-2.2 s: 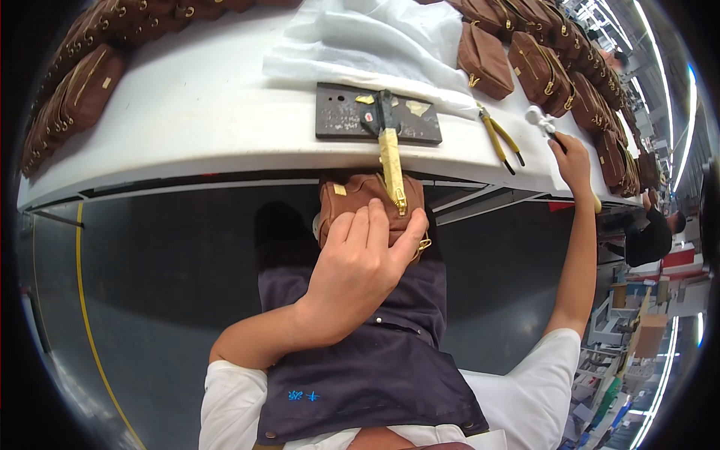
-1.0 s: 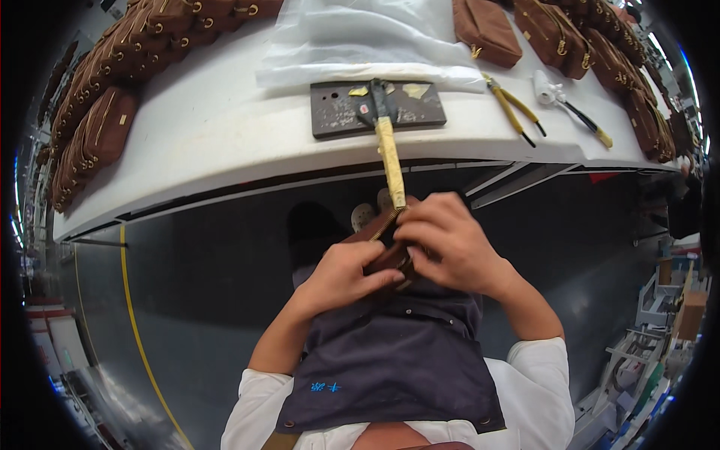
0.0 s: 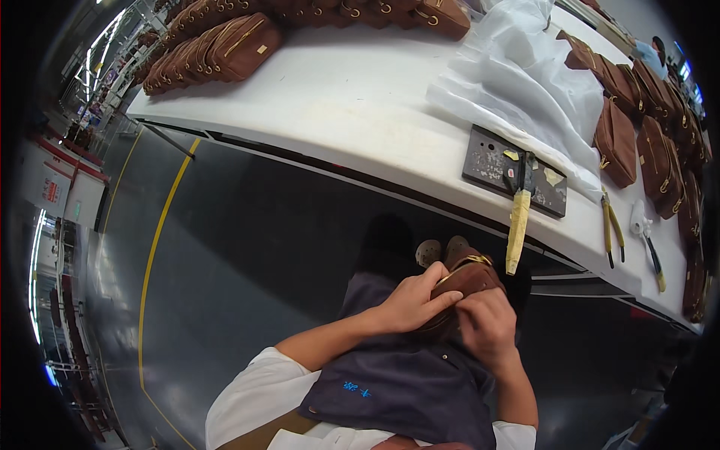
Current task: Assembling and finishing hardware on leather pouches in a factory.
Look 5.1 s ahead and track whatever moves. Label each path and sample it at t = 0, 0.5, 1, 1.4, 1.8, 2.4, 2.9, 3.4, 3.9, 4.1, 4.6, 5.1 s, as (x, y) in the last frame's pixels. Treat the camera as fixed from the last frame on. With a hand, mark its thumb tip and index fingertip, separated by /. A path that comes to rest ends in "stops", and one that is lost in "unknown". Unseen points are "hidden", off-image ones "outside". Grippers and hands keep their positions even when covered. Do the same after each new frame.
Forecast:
brown leather zipper pouch: (459, 287) (459, 286) (438, 308) (429, 310) (427, 314) (441, 310) (421, 319) (419, 326) (416, 346) (412, 345) (414, 338) (422, 324)
yellow-handled pliers: (611, 223) (611, 223) (611, 223) (611, 223) (611, 223) (611, 223) (613, 219) (591, 295) (471, 327) (458, 314) (470, 316) (477, 292)
left hand: (459, 295)/(444, 281) (455, 268)/(445, 264) (446, 267)/(446, 255) (436, 257)/(446, 252) (439, 260)/(449, 264) (425, 299)/(449, 276) (423, 301)/(433, 295) (438, 315)/(435, 313) (433, 340)/(466, 311) (427, 342)/(465, 303) (414, 328)/(459, 300) (426, 319)/(459, 279)
right hand: (465, 308)/(464, 304) (456, 304)/(454, 301) (471, 272)/(474, 262) (460, 273)/(451, 286) (458, 284)/(452, 292) (503, 283)/(503, 272) (610, 240)/(620, 240) (581, 327)/(575, 322) (465, 349)/(463, 330) (455, 334)/(453, 321) (473, 343)/(456, 332) (471, 326)/(459, 311)

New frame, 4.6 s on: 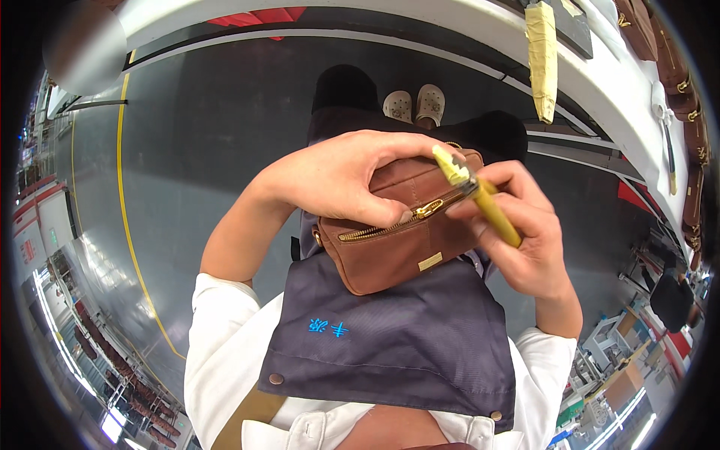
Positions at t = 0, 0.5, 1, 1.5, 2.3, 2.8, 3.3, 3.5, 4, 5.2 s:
brown leather zipper pouch: (399, 225) (406, 202) (401, 208) (396, 223) (401, 223) (407, 201) (376, 214) (372, 203) (394, 185) (393, 156)
yellow-handled pliers: (477, 191) (479, 152) (474, 194) (467, 211) (471, 214) (647, 109) (636, 86) stops
left hand: (397, 213)/(454, 164) (411, 196)/(447, 133) (399, 200)/(450, 140) (388, 211)/(457, 162) (395, 216)/(460, 164) (407, 180)/(440, 143) (396, 111)/(426, 118) (389, 89)/(421, 105) (392, 163)/(413, 118) (391, 174)/(379, 124)
right hand: (480, 225)/(457, 213) (473, 199)/(454, 179) (499, 205)/(483, 187) (502, 209)/(502, 192) (505, 219)/(507, 200) (636, 130)/(639, 112) (434, 147)/(405, 139) (422, 147)/(394, 145) (453, 145)/(452, 123) (418, 169)/(432, 163)

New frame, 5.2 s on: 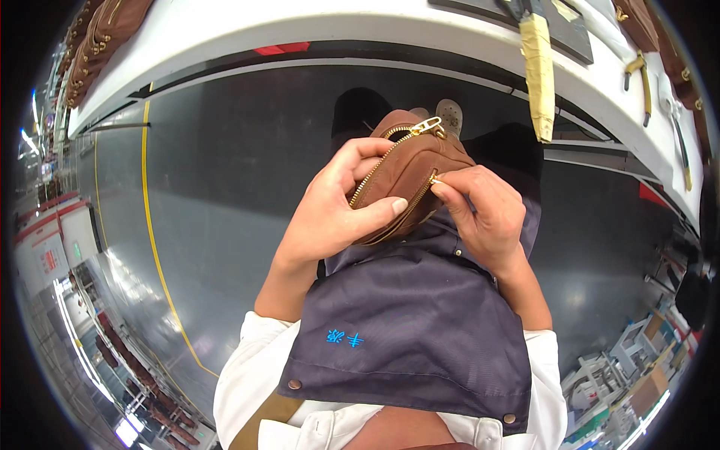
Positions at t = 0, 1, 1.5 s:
brown leather zipper pouch: (407, 180) (405, 160) (150, 19)
left hand: (405, 197)/(393, 149) (375, 211)/(375, 188) (102, 45)/(100, 31)
right hand: (432, 190)/(445, 185) (442, 151)/(440, 146) (469, 159)/(466, 156)

